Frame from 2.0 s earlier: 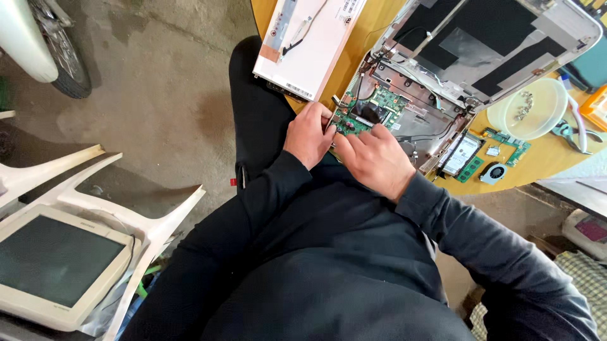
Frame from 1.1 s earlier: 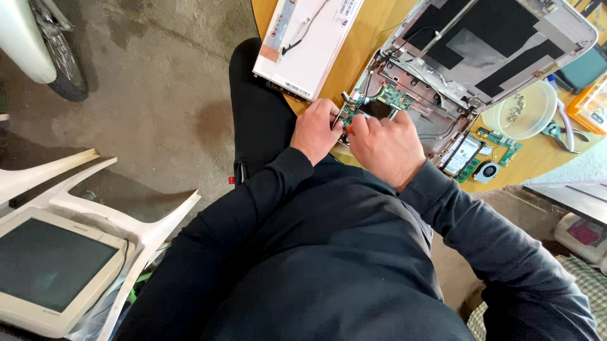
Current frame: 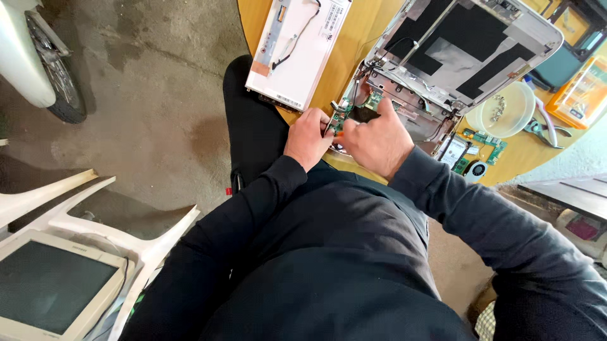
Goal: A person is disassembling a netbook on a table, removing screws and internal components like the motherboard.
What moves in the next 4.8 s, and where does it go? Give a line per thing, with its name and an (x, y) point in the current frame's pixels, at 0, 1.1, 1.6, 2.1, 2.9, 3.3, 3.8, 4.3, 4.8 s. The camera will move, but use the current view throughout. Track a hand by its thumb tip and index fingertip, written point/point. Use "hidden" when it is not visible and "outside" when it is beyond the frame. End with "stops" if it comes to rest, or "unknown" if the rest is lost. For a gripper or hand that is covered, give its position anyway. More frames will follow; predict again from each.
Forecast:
orange-handled screwdriver: (340, 134) (340, 134) (340, 133) hidden hidden (335, 136) (334, 137) (338, 136) (399, 100)
right hand: (348, 138)/(357, 140) (341, 139)/(353, 133) (343, 135)/(356, 138) (342, 136)/(350, 139) (342, 140)/(350, 143) (348, 138)/(349, 141) (342, 136)/(348, 140) (340, 137)/(348, 141) (399, 106)/(400, 96)

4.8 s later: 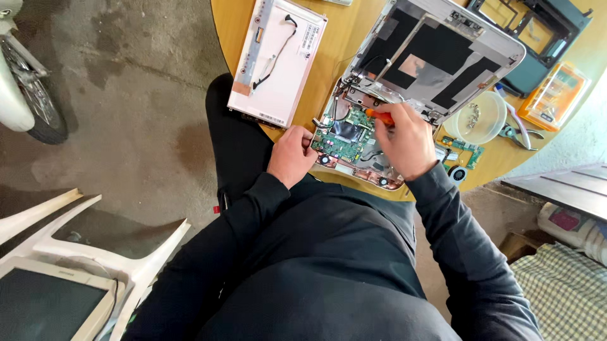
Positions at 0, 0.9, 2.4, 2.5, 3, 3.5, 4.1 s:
orange-handled screwdriver: (378, 116) (365, 109) (358, 108) (365, 107) (401, 189) (392, 193) (399, 194)
left hand: (309, 151)/(309, 140) (309, 150)/(309, 139) (309, 151)/(309, 139) (307, 150)/(308, 139) (328, 136)/(331, 123) (335, 130)/(328, 126) (308, 105)/(307, 108)
right hand: (379, 122)/(379, 112) (374, 112)/(370, 110) (362, 109)/(370, 111) (370, 111)/(379, 110) (391, 191)/(393, 186) (384, 193)/(385, 194) (393, 191)/(390, 191)

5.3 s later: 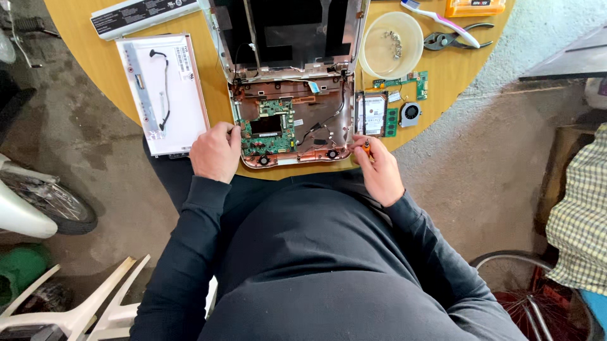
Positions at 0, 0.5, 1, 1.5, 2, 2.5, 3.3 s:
orange-handled screwdriver: (366, 149) (373, 144) (358, 141) (350, 133) stops
green RAM stick: (391, 122) (391, 122) (391, 122) (391, 122) (391, 122) (391, 122) (393, 138)
left hand: (237, 131)/(233, 133) (236, 135)/(233, 133) (228, 138)/(224, 136) (229, 137)/(225, 135) (226, 139)/(218, 129) (238, 142)/(230, 133) (253, 145)/(251, 142)
right hand: (358, 148)/(355, 148) (361, 149)/(370, 152) (351, 152)/(361, 139) (385, 140)/(391, 137) (390, 138)/(399, 136) (389, 138)/(402, 136) (396, 152)/(402, 155)

